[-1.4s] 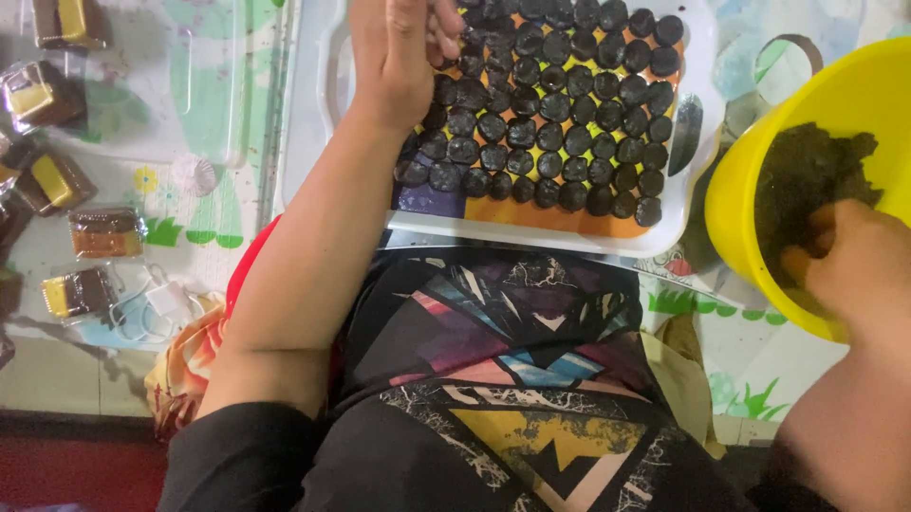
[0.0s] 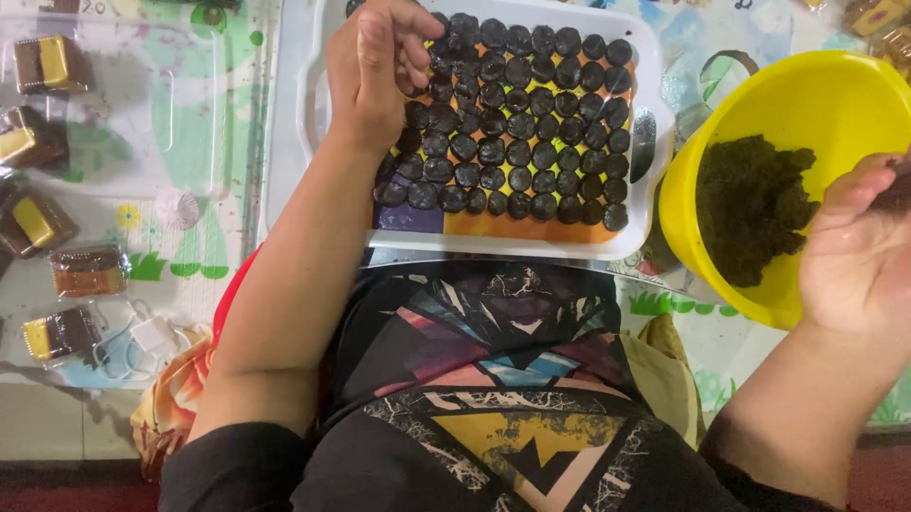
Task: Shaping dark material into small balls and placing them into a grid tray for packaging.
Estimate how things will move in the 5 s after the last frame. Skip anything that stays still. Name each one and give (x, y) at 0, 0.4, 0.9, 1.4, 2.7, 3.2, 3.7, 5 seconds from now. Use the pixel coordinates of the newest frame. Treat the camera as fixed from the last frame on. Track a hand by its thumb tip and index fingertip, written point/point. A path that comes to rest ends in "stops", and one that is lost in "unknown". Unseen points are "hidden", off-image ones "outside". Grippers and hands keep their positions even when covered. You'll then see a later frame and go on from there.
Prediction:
small lump of dark dough: (895, 188) outside hidden hidden hidden hidden hidden hidden
left hand: (367, 23)/(431, 33) (368, 21)/(431, 32) (368, 22)/(431, 39) (373, 27)/(433, 41) (375, 27)/(436, 49) (392, 54)/(450, 74) (414, 53)/(417, 33) (490, 50)/outside
right hand: outside outside/(908, 216) (747, 204)/(767, 153) (738, 197)/(744, 173) unknown

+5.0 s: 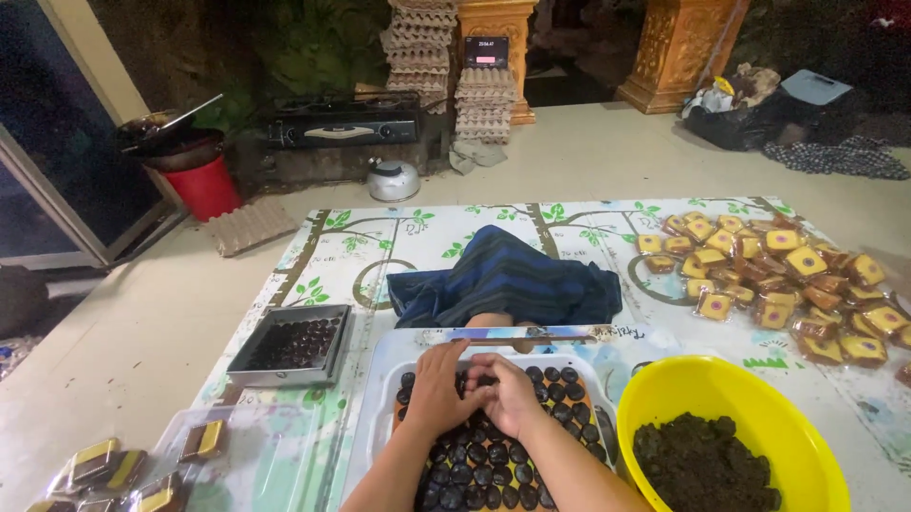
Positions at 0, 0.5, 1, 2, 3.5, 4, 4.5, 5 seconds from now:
left hand: (487, 388)/(467, 340) (487, 372)/(474, 327) (498, 379)/(478, 326) (500, 377)/(480, 325) (492, 354)/(489, 338) (491, 354)/(483, 341) (482, 345)/(484, 331) (479, 347)/(486, 334)
right hand: (490, 362)/(476, 357) (490, 340)/(487, 326) (493, 330)/(487, 353) (497, 329)/(483, 330) (494, 331)/(482, 321) (494, 332)/(471, 338) (474, 345)/(478, 325) (472, 350)/(470, 350)

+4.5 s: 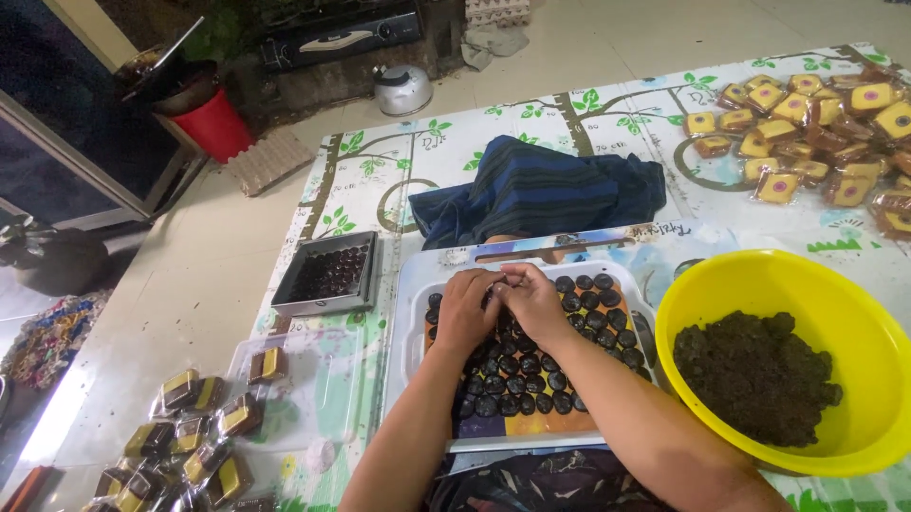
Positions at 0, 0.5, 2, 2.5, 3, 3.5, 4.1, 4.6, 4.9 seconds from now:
left hand: (499, 287)/(500, 273) (497, 289)/(502, 275) (500, 287)/(502, 277) (509, 292)/(494, 265) (489, 282)/(487, 275) (484, 281)/(488, 286) (484, 288)/(492, 306) stops
right hand: (493, 288)/(496, 267) (491, 293)/(489, 293) (491, 287)/(488, 284) (505, 268)/(502, 281) (502, 280)/(502, 271) (490, 294)/(492, 278) (486, 301)/(481, 280) (487, 298)/(484, 280) (485, 307)/(490, 279)

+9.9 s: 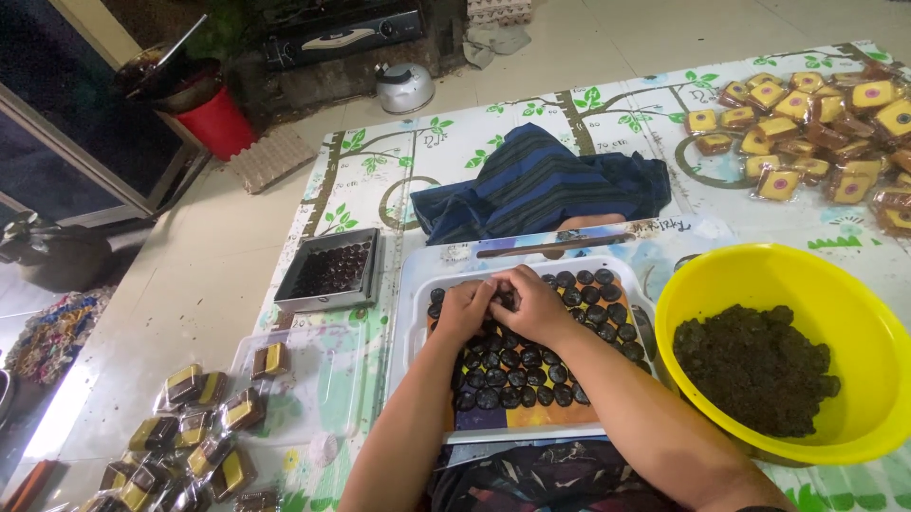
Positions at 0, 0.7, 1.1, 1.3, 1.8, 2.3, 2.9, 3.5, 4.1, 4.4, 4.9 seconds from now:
right hand: (486, 300)/(496, 286) (491, 295)/(496, 292) (493, 295)/(492, 283) (490, 302)/(488, 268) (490, 300)/(485, 272) (491, 297)/(490, 284) (489, 296)/(491, 283) (494, 299)/(497, 283) (493, 297)/(491, 281) (492, 301)/(487, 275) (493, 297)/(493, 285)

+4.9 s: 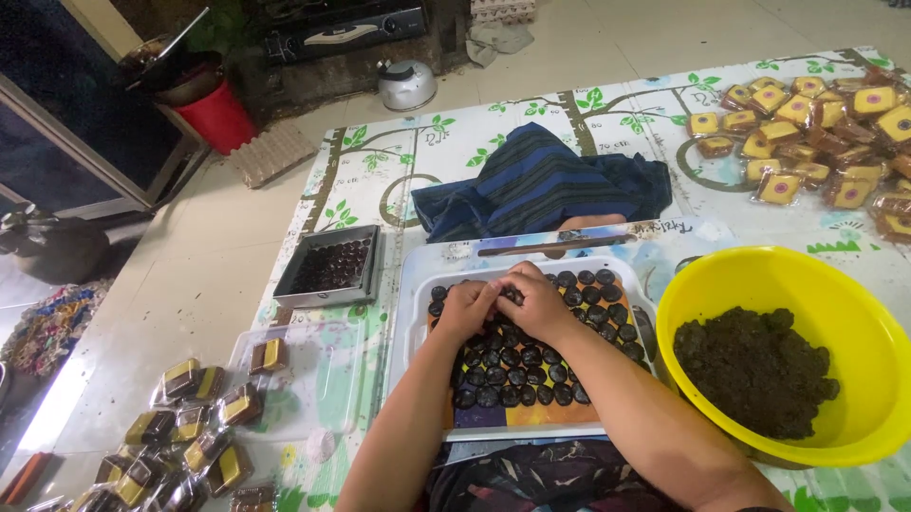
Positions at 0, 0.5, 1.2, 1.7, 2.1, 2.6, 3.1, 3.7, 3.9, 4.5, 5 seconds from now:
small lump of dark dough: (510, 294) (509, 295) (512, 287) (510, 295) (512, 297) (512, 296) (512, 296) (510, 285) (508, 282) stops
left hand: (494, 283)/(495, 306) (493, 284)/(498, 300) (500, 287)/(494, 279) (493, 282)/(499, 295) (498, 290)/(499, 303) (500, 287)/(498, 308) (498, 286)/(497, 308) (494, 279)/(501, 278) (490, 279)/(498, 276) stops
right hand: (493, 296)/(494, 284) (494, 297)/(490, 276) (496, 288)/(497, 271) (494, 294)/(493, 276) (495, 294)/(488, 277) (496, 294)/(487, 276) (495, 297)/(491, 276) (507, 287)/(495, 267) (503, 288)/(500, 262) (505, 275)/(505, 258) (503, 282)/(504, 261)

